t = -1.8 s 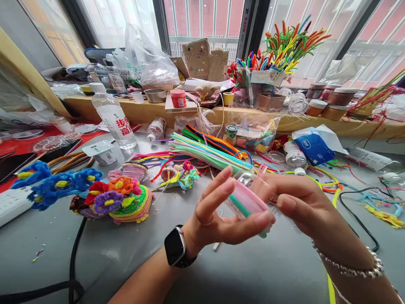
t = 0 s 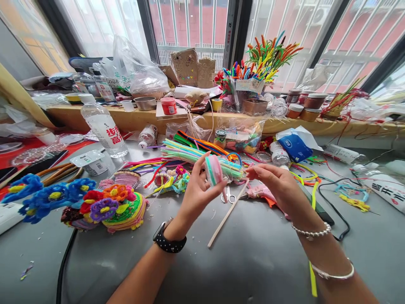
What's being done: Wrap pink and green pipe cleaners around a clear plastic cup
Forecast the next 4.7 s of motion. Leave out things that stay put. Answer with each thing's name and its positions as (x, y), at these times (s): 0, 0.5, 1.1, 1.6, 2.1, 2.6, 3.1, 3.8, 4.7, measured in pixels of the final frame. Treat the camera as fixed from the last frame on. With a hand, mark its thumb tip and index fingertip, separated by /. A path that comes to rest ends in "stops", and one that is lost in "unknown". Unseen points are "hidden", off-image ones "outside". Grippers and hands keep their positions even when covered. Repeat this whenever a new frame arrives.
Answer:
clear plastic cup wrapped with pink and green pipe cleaners: (215, 170) (212, 171) (210, 170) (220, 175) (239, 191) (239, 192) (238, 192) (241, 196) (244, 201)
long translucent glue stick: (228, 214) (228, 214) (232, 192) (203, 211) stops
left hand: (228, 182)/(213, 154) (221, 173)/(215, 163) (220, 171)/(213, 161) (232, 183)/(220, 164) (248, 208)/(238, 174) (249, 208)/(238, 174) (249, 208)/(237, 175) (247, 213)/(244, 177) (248, 218)/(253, 183)
right hand: (253, 170)/(245, 174) (270, 184)/(265, 187) (230, 225)/(214, 214) (242, 176)/(233, 182) (247, 194)/(235, 192) (247, 195)/(236, 194) (252, 187)/(239, 196) (251, 185)/(241, 191) (254, 182)/(250, 200)

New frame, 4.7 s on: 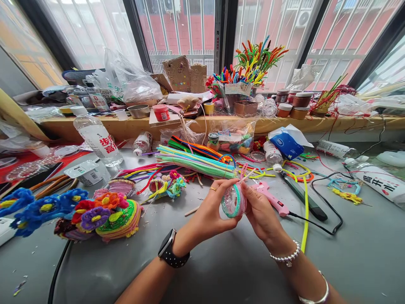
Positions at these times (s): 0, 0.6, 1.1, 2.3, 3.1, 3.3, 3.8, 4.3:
clear plastic cup wrapped with pink and green pipe cleaners: (234, 201) (206, 189) (223, 191) (234, 200) (236, 203) (233, 198) (218, 199) (227, 197)
left hand: (238, 218)/(241, 183) (189, 199)/(211, 168) (225, 206)/(231, 172) (243, 222)/(242, 182) (244, 226)/(243, 184) (238, 219)/(239, 181) (204, 211)/(224, 170) (224, 211)/(236, 176)
right hand: (241, 182)/(239, 200) (270, 173)/(254, 197) (249, 186)/(245, 183) (236, 194)/(237, 188) (235, 199)/(235, 183) (244, 189)/(243, 178) (275, 197)/(258, 181) (256, 193)/(254, 196)

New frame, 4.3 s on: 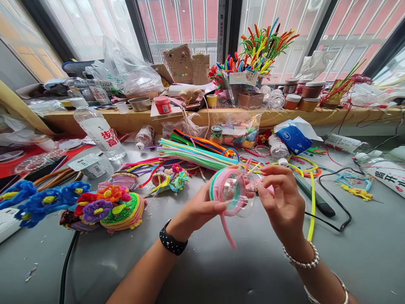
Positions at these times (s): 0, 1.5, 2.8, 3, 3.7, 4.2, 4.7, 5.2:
clear plastic cup wrapped with pink and green pipe cleaners: (231, 192) (231, 187) (250, 207) stops
left hand: (228, 206)/(241, 170) (239, 210)/(236, 168) (254, 238)/(255, 183) (255, 239)/(255, 182) (256, 239)/(258, 186) stops
right hand: (262, 188)/(260, 191) (251, 185)/(260, 178) (252, 191)/(245, 184) (252, 191)/(245, 185) (254, 191)/(246, 187) stops

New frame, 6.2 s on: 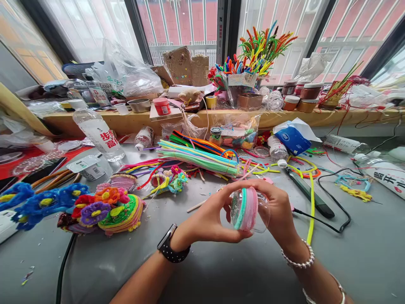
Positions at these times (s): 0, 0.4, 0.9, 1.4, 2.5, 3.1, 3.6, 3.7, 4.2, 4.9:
clear plastic cup wrapped with pink and green pipe cleaners: (247, 209) (246, 211) (245, 208) (244, 206) (237, 203) (236, 203) (237, 201) (236, 199) (235, 198) (236, 193)
left hand: (251, 239)/(251, 187) (249, 242)/(252, 187) (248, 242)/(251, 185) (252, 241)/(248, 178) (245, 233)/(247, 183) (244, 226)/(244, 185) (243, 227)/(242, 177) (243, 227)/(241, 177) (243, 222)/(241, 178) (241, 222)/(236, 172)
right hand: (245, 192)/(238, 189) (245, 196)/(233, 190) (239, 195)/(237, 185) (244, 192)/(238, 189) (241, 191)/(239, 191) (245, 191)/(243, 200) (245, 191)/(245, 204) (243, 191)/(245, 206) (236, 193)/(244, 210) (238, 190)/(243, 215)

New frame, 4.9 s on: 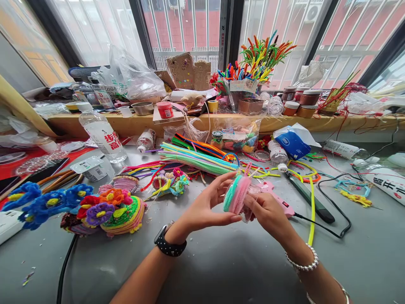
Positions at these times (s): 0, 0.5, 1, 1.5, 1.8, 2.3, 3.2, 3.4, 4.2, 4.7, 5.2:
clear plastic cup wrapped with pink and green pipe cleaners: (238, 196) (239, 199) (247, 212) (246, 211) (246, 210) (245, 212) (241, 191) (240, 192) (238, 198) (239, 204) (237, 204)
left hand: (244, 223)/(238, 175) (240, 227)/(238, 176) (243, 233)/(243, 186) (245, 230)/(244, 186) (244, 228)/(243, 185) (242, 222)/(245, 187) (245, 217)/(234, 172) (246, 216)/(234, 173) (242, 220)/(233, 170) (245, 221)/(236, 177) (239, 208)/(238, 184)
right hand: (240, 193)/(245, 217) (265, 187)/(264, 198) (259, 200)/(252, 195) (258, 198)/(252, 197) (259, 197)/(253, 196) (259, 198)/(254, 197) (244, 206)/(246, 179) (239, 207)/(244, 179) (236, 223)/(244, 175) (237, 225)/(241, 184) (263, 205)/(246, 196)

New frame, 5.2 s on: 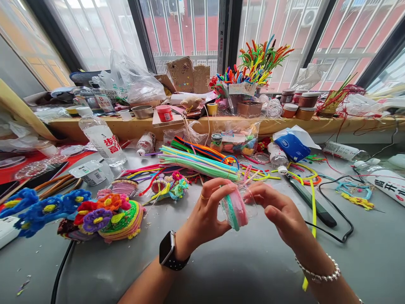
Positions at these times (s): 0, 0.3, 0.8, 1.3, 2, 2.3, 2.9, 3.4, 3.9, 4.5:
right hand: (263, 210)/(246, 201) (245, 221)/(240, 223) (244, 218)/(242, 225) (245, 217)/(244, 226) (246, 217)/(246, 228) (247, 217)/(248, 229) (245, 215)/(246, 227) (249, 212)/(249, 223) stops

